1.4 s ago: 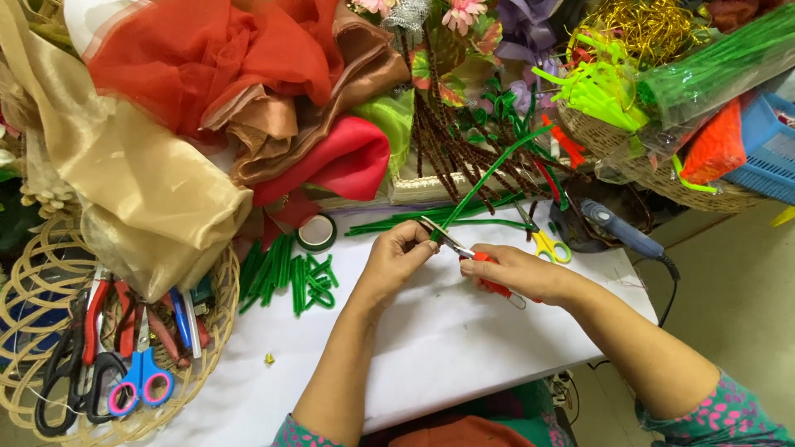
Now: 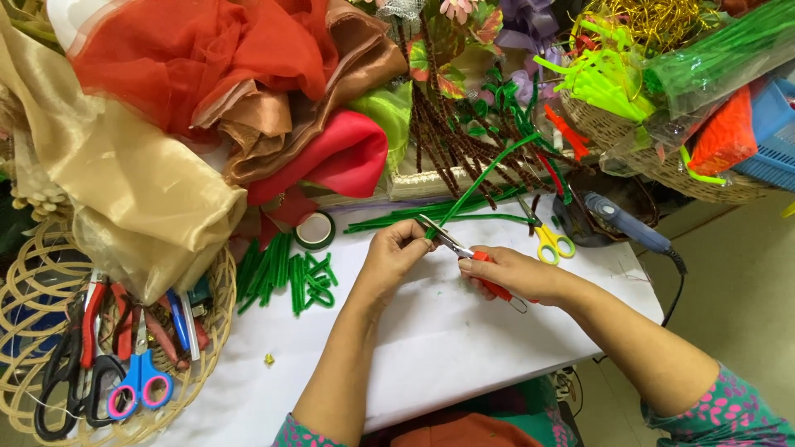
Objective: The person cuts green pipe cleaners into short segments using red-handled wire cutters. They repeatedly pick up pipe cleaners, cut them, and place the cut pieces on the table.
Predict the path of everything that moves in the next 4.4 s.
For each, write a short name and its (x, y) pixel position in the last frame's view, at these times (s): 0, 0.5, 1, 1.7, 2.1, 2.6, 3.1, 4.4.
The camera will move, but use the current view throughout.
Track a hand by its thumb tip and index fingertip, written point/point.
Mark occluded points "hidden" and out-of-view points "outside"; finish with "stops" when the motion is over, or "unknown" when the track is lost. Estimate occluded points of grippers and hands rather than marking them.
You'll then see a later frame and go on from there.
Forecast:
red-handled wire cutters: (472, 257) (471, 253) (454, 266) (443, 261) (444, 269) stops
long green pipe cleaner: (479, 180) (486, 177) (478, 183) (484, 179) (487, 177) (492, 173) (502, 189) (517, 185)
short green pipe cleaner pieces: (430, 233) (428, 233) (404, 213) (410, 222) (411, 222) (413, 231) (413, 226) hidden
left hand: (430, 243)/(429, 245) (430, 243)/(432, 243) (402, 223)/(404, 224) (412, 223)/(416, 220) (407, 223)/(416, 221) (411, 231)/(418, 224) (405, 233)/(412, 225) (424, 226)/(430, 201)
right hand: (459, 263)/(469, 283) (459, 269)/(470, 280) (458, 297)/(465, 247) (431, 275)/(441, 230) (431, 214)/(422, 204) (417, 220)/(420, 216) (423, 219)/(428, 216) (454, 197)/(453, 192)

